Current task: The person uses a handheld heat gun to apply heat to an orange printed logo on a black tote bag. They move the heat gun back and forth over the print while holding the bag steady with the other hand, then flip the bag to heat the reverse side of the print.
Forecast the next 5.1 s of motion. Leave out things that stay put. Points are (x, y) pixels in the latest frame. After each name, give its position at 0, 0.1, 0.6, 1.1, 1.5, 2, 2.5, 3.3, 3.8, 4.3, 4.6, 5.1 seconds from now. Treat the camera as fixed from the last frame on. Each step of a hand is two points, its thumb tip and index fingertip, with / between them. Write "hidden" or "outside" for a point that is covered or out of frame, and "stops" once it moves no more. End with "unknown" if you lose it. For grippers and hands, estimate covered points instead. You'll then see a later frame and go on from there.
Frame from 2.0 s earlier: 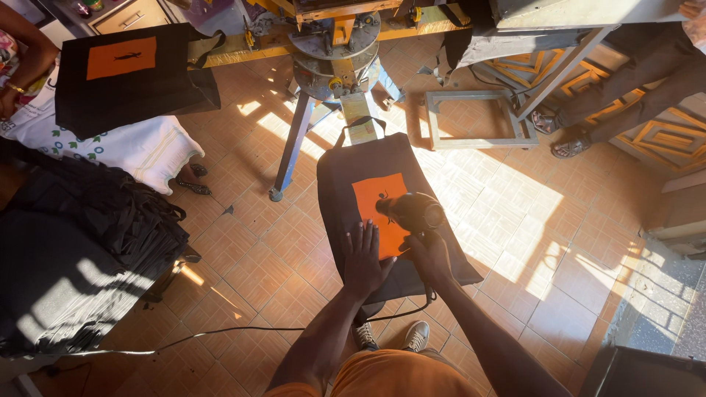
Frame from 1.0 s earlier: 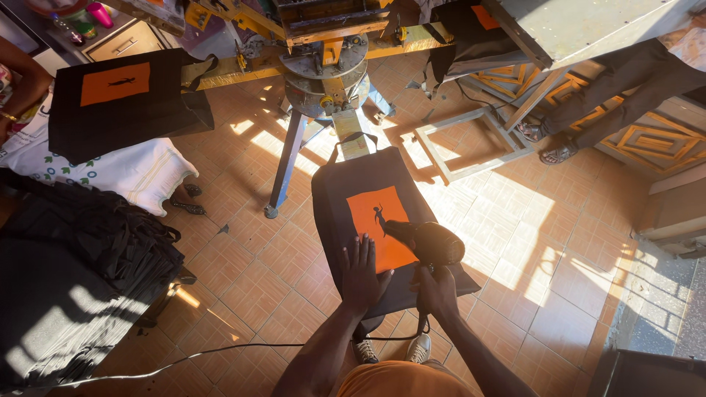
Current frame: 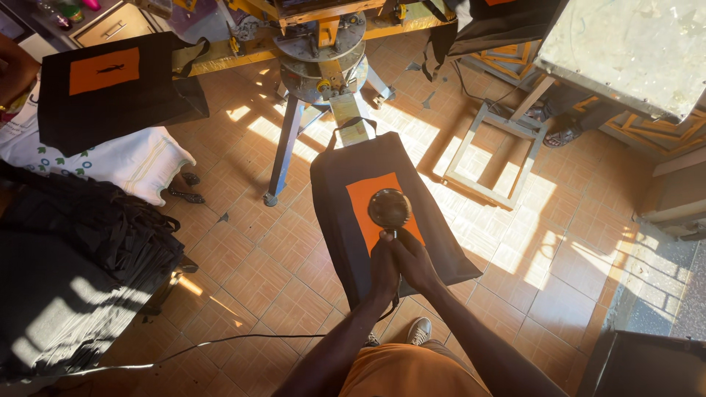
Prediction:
black hair dryer (heat gun): (389, 211) (381, 208) (414, 212) (434, 244) (426, 247) (376, 228) (344, 251) (376, 241) (369, 244) (370, 243) (393, 229) (418, 230)
black tote bag with orange print: (384, 217) (384, 217) (384, 217) (383, 216) (385, 214) (386, 214) (384, 214) (384, 213) (381, 214) (367, 221) (328, 228) (99, 87)
left hand: (381, 228)/(401, 239) (377, 229)/(400, 243) (406, 246)/(411, 243) (395, 246)/(376, 224) (390, 239)/(371, 215) (362, 247)/(385, 242) (362, 265)/(365, 281) (381, 264)/(382, 260) (381, 266)/(381, 260) (385, 266)/(382, 263) (400, 267)/(394, 247) (364, 232)/(367, 228)
right hand: (384, 233)/(386, 227) (391, 245)/(391, 226) (401, 249)/(398, 241) (400, 261)/(405, 267) (408, 268)/(409, 273) (389, 250)/(386, 232) (393, 265)/(415, 231) (394, 266)/(413, 232) (393, 266)/(411, 232) (398, 256)/(391, 248) (383, 255)/(382, 244) (406, 256)/(407, 252)

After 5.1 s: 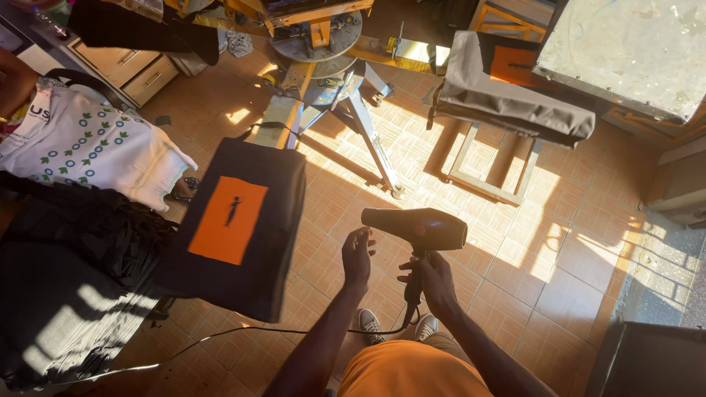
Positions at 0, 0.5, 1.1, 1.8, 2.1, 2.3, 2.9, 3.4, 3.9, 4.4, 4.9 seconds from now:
black hair dryer (heat gun): (421, 228) (447, 242) (483, 238) (406, 212) (407, 207) (397, 206) (393, 201) (392, 189) (422, 235) (428, 232) (415, 226)
black tote bag with orange print: (513, 83) (513, 83) (409, 208) (354, 222) stops
left hand: (367, 232)/(370, 227) (383, 201)/(392, 201) (408, 233)/(382, 213) (375, 260)/(348, 237) (393, 282)/(375, 248) (392, 262)/(372, 230) (383, 243)/(357, 214) (377, 238)/(350, 211) (402, 298)/(385, 257) (373, 217)/(350, 191) (383, 258)/(361, 231)
right hand: (410, 255)/(411, 251) (432, 272)/(436, 267) (463, 264)/(468, 262) (394, 240)/(405, 232) (393, 233)/(398, 225) (387, 228)/(397, 226) (379, 225)/(387, 227) (385, 220)/(396, 204) (412, 263)/(415, 270) (412, 259)/(414, 267) (406, 253)/(410, 256)

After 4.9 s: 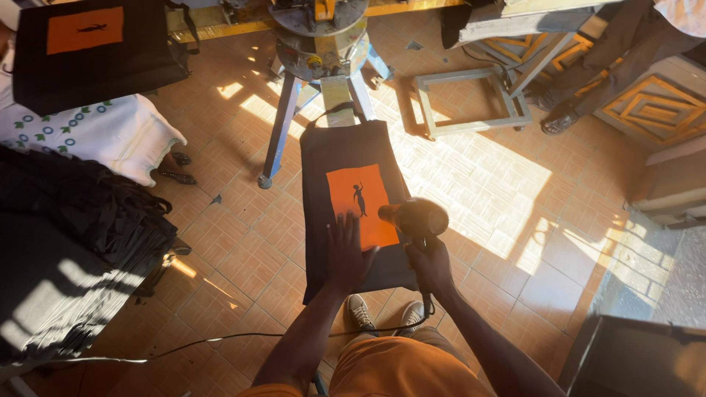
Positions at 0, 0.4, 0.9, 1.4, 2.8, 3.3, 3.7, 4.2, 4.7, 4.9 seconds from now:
black hair dryer (heat gun): (417, 218) (419, 232) (411, 231) (416, 238) (411, 217) (407, 249) (407, 255) (418, 247) (402, 230) (404, 232)
left hand: (382, 248)/(360, 219) (378, 282)/(364, 254) (381, 275)/(360, 251) (376, 235)/(358, 206) (382, 228)/(364, 193) (382, 278)/(373, 238) (371, 265)/(363, 231) (374, 275)/(367, 239) (376, 250)/(361, 219) (381, 256)/(364, 224)
right hand: (407, 245)/(410, 248) (401, 250)/(406, 259) (400, 256)/(403, 258) (409, 263)/(412, 258) (398, 237)/(403, 241) (390, 268)/(389, 277) (390, 277)/(394, 284) (396, 269)/(395, 274) (389, 256)/(392, 258) (397, 260)/(399, 263)

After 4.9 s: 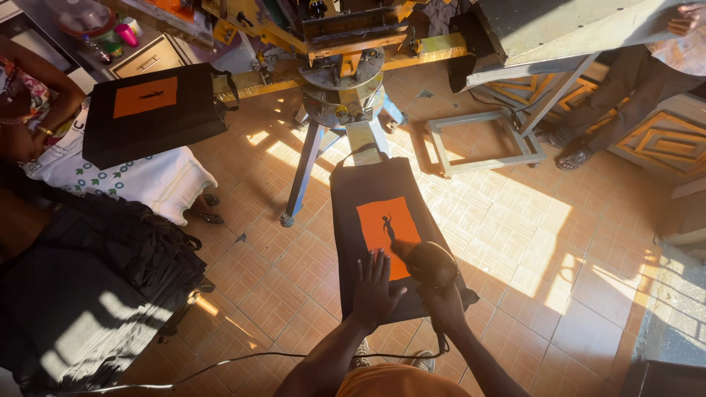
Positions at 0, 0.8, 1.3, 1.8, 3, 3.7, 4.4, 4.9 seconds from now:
black hair dryer (heat gun): (428, 262) (449, 269) (442, 268) (434, 273) (458, 290) (450, 292) stops
black tote bag with orange print: (392, 239) (403, 252) (398, 247) (392, 249) (393, 244) (385, 248) (348, 251) (245, 235)
left hand: (406, 288)/(388, 256) (418, 300)/(401, 270) (423, 317)/(410, 281) (408, 308)/(394, 275) (415, 287)/(399, 256) (407, 287)/(389, 258) (362, 282)/(346, 261) (320, 270)/(291, 260)
right hand: (422, 290)/(424, 293) (446, 297)/(443, 297) (435, 296)/(433, 290) (428, 303)/(425, 296) (442, 308)/(437, 314) (436, 311)/(431, 322) (435, 316)/(429, 322) (436, 316)/(430, 314)

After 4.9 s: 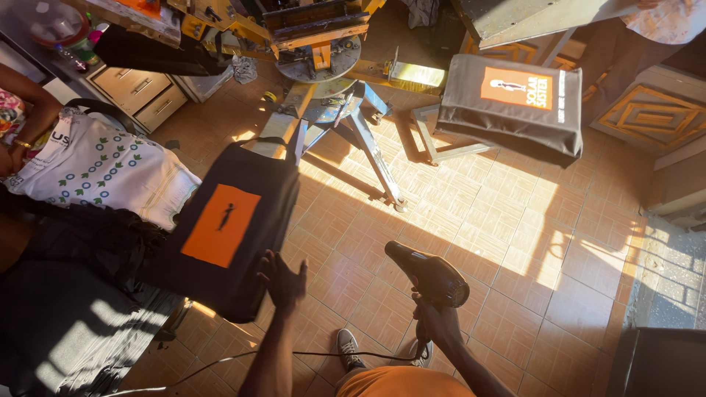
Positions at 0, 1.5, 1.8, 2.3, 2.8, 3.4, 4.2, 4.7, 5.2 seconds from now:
black hair dryer (heat gun): (432, 275) (416, 271) (395, 273) (391, 217) (393, 205) (426, 257) (421, 258) (419, 259) (417, 251)
black tote bag with orange print: (226, 229) (125, 112) stops
black Solar Sister tote bag: (513, 101) (322, 227) (278, 227) (282, 229) (287, 218) (310, 212) (334, 214) stops
yellow screen printing carousel: (319, 66) (314, 85) stops
left hand: (306, 261)/(277, 253) (340, 286)/(330, 277) (336, 285)/(327, 274) (356, 262)/(339, 242) (350, 254)/(336, 231) (353, 253)/(336, 233) (404, 335)/(400, 296) (372, 262)/(348, 239) (366, 257)/(343, 236)
right hand: (418, 295)/(413, 293) (404, 298)/(407, 303) (385, 300)/(393, 313) (386, 242)/(390, 241) (395, 233)/(400, 232) (416, 288)/(416, 286) (413, 289)/(414, 293) (412, 289)/(413, 291) (410, 281)/(412, 283)

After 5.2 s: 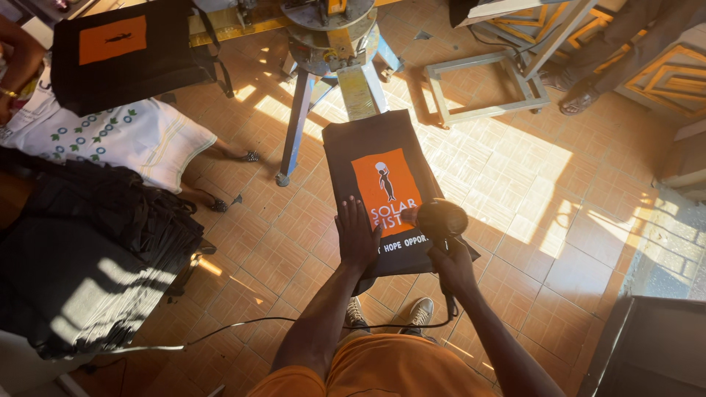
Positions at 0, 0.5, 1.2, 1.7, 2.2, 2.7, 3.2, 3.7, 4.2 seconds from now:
black hair dryer (heat gun): (439, 221) (439, 221) (429, 191) (454, 218) (448, 227) (455, 231) (449, 235) (459, 230) (432, 230)
left hand: (382, 224)/(360, 202) (360, 223)/(344, 206) (352, 231)/(342, 227) (356, 231)/(338, 222) (403, 260)/(380, 229) (403, 268)/(376, 237) (420, 278)/(407, 241) (407, 281)/(390, 247) (389, 263)/(365, 235)
right hand: (431, 252)/(432, 253) (429, 252)/(430, 251) (416, 222)/(418, 219) (444, 248)/(447, 246) (437, 256)/(438, 253) (442, 262)/(443, 264) (436, 266)/(436, 268) (439, 261)/(441, 261) (423, 261)/(423, 265)

